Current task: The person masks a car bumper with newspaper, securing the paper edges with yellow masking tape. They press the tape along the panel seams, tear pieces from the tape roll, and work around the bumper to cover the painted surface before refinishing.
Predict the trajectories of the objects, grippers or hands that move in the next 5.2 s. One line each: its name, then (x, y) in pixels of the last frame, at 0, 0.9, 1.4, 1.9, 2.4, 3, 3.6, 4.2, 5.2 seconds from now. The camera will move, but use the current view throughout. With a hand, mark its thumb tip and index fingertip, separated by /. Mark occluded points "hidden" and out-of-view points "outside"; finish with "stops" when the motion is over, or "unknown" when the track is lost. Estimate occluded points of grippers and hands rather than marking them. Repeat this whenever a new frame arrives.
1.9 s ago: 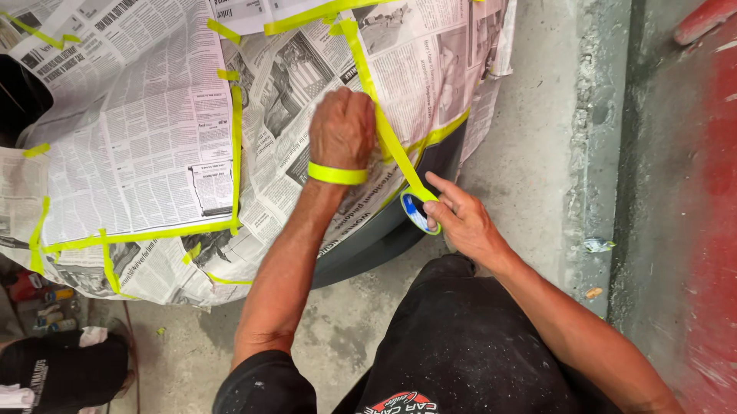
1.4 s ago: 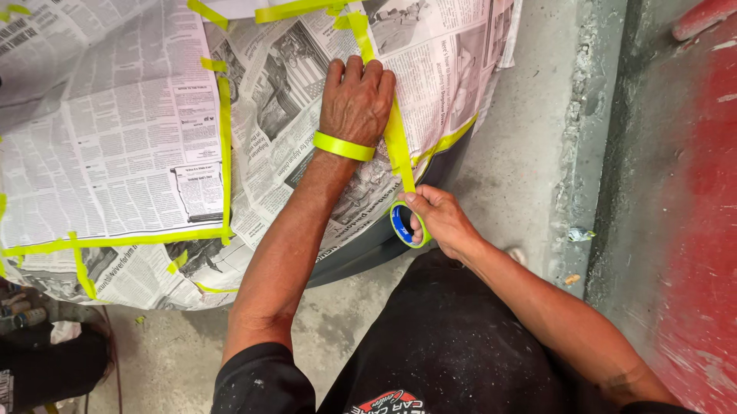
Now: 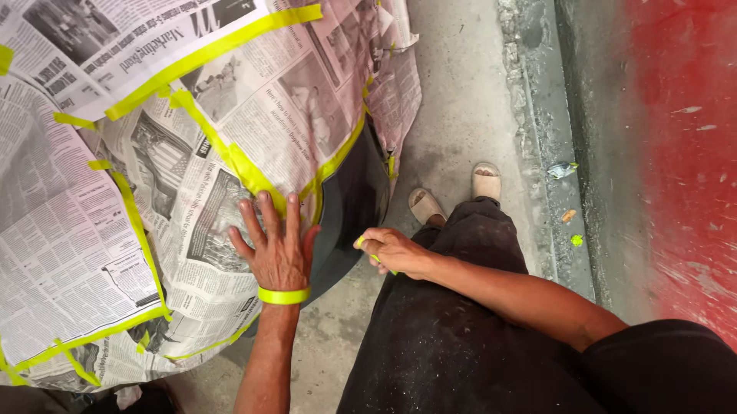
yellow masking tape roll: (375, 253) (421, 227) (411, 240) (377, 255) (371, 278) (391, 326) (490, 377) (407, 408) outside
short yellow tape piece: hidden hidden hidden (360, 199) (226, 272) (284, 219) (326, 167) (311, 374) hidden
left hand: (317, 229)/(296, 198) (442, 232)/(435, 239) (439, 245)/(432, 250) (401, 253)/(400, 265) (390, 275)/(387, 279) (398, 311)/(398, 316) (490, 361)/(493, 361) (425, 395)/(419, 392) (403, 409)/(400, 404)
right hand: (362, 245)/(356, 250) (445, 222)/(442, 224) (438, 242)/(432, 227) (407, 183)/(402, 182) (313, 193)/(302, 166) (323, 141)/(332, 127) (323, 108)/(328, 102) outside/(395, 410) outside

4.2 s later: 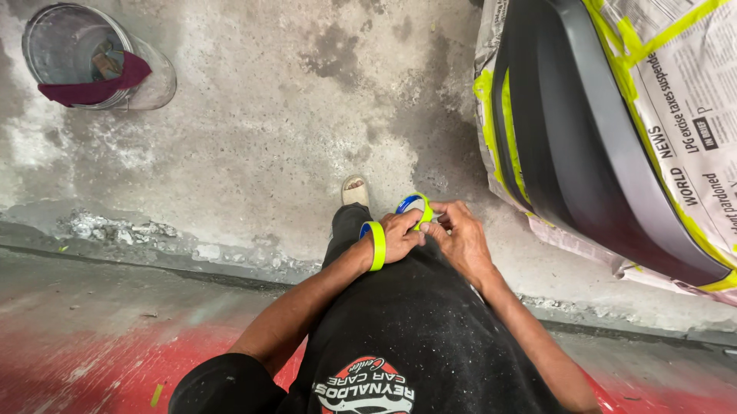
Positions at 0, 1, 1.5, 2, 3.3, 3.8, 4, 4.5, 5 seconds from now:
yellow masking tape roll: (415, 212) (370, 166) (370, 77) (309, 13) outside outside outside outside outside
left hand: (420, 234)/(420, 226) (383, 185)/(382, 179) (376, 87)/(372, 85) (319, 6)/(325, 13) outside outside outside outside outside
right hand: (423, 226)/(431, 206) (388, 167)/(384, 147) (393, 70)/(387, 55) (349, 18)/(344, 13) outside outside outside outside outside

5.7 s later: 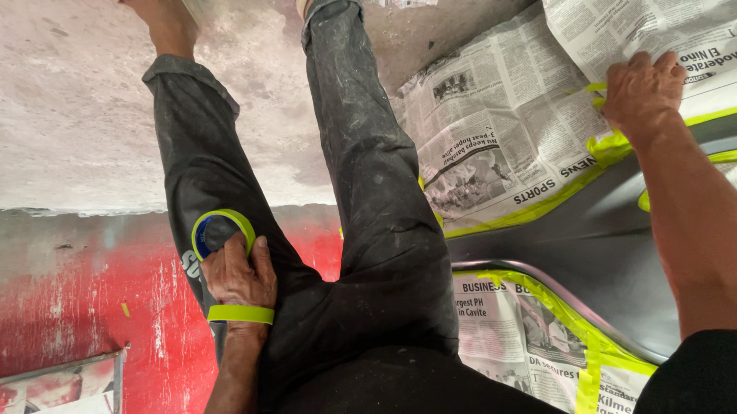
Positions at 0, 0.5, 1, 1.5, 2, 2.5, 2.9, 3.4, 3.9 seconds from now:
yellow masking tape roll: (222, 236) (222, 235) (222, 241) (225, 244) (228, 245) (223, 244) (222, 243) (368, 221) (345, 218)
left hand: (260, 237)/(247, 236) (259, 235)/(246, 235) (260, 243)/(245, 242) (263, 248)/(248, 245) (268, 246)/(251, 245) (264, 247)/(248, 248) (262, 245)/(244, 245) (388, 254)/(388, 224) (363, 239)/(359, 213)
right hand: (606, 111)/(627, 84) (630, 117)/(629, 108) (619, 146)/(629, 140) (624, 145)/(579, 114) (600, 144)/(563, 118) outside (667, 188)/(705, 173) (387, 248)/(388, 212) (360, 237)/(373, 231)

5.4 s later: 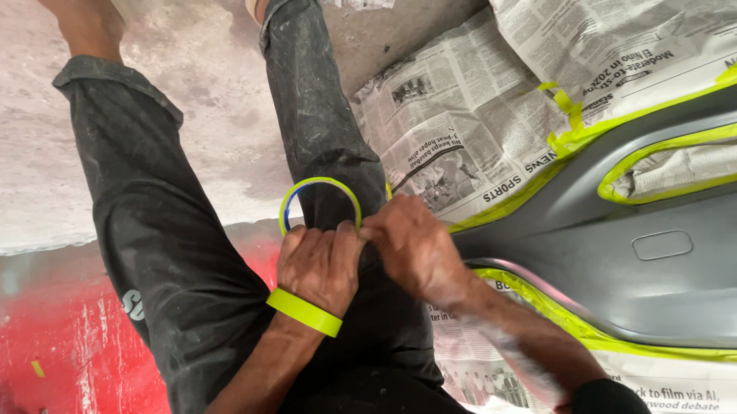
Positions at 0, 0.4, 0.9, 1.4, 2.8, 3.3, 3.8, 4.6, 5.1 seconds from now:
yellow masking tape roll: (320, 210) (266, 208) (258, 205) (245, 207) (320, 209) (313, 223) (295, 207) (317, 188) (276, 140)
short yellow tape piece: hidden hidden hidden hidden hidden hidden (331, 222) (496, 43) (520, 57)
left hand: (359, 235)/(352, 227) (309, 228)/(297, 221) (300, 225)/(285, 216) (288, 226)/(272, 217) (338, 244)/(334, 221) (332, 250)/(333, 225) (318, 234)/(315, 226) (349, 213)/(336, 208) (308, 164)/(298, 159)
right hand: (376, 232)/(373, 228) (653, 160)/(655, 160) (635, 171)/(639, 186) (627, 180)/(658, 172) (482, 211)/(489, 191) (338, 244)/(349, 234) (347, 227)/(346, 207) (485, 49)/(480, 50) (525, 53)/(532, 49)

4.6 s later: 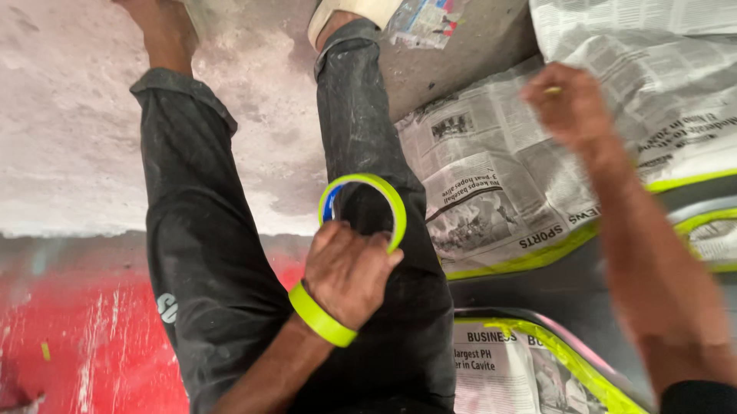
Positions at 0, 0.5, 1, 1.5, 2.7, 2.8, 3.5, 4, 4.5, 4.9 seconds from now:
yellow masking tape roll: (362, 214) (325, 161) (328, 153) (331, 146) (329, 145) (326, 149) (243, 299) (177, 362) (273, 388) (348, 390)
short yellow tape piece: (553, 90) (567, 106) (576, 154) hidden hidden hidden hidden hidden hidden hidden
left hand: (392, 244)/(378, 237) (353, 188)/(343, 182) (359, 176)/(348, 172) (363, 170)/(352, 166) (359, 169)/(349, 163) (355, 173)/(343, 167) (250, 317)/(257, 298) (191, 378)/(191, 363) (264, 382)/(276, 365) (322, 385)/(334, 376)
right hand: (540, 94)/(534, 96) (574, 103)/(580, 100) (579, 149)/(594, 146) (583, 147)/(589, 150) (590, 155)/(590, 132) (583, 140)/(582, 118) (261, 321)/(270, 296) (202, 377)/(214, 366) (291, 398)/(304, 388) (333, 406)/(356, 394)

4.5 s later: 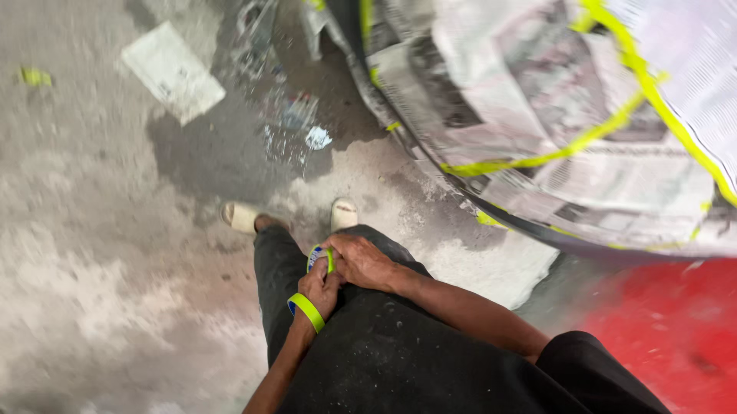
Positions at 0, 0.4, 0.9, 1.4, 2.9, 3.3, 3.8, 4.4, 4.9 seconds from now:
yellow masking tape roll: (321, 261) (365, 223) (383, 243) (382, 301) (391, 251) (392, 204) (403, 169) (406, 159) (408, 151)
left hand: (335, 270)/(335, 258) (364, 241)/(369, 231) (376, 247)/(377, 243) (378, 279)/(375, 274) (417, 220)/(418, 221) (448, 182)/(451, 184) (450, 152)/(452, 152) (409, 125)/(417, 128) (404, 110)/(413, 119)
right hand: (335, 258)/(326, 244) (383, 242)/(386, 221) (366, 258)/(378, 251) (362, 312)/(369, 317) (389, 247)/(398, 247) (396, 199)/(415, 204) (402, 164)/(427, 169) (401, 156)/(424, 159) (406, 150)/(426, 148)

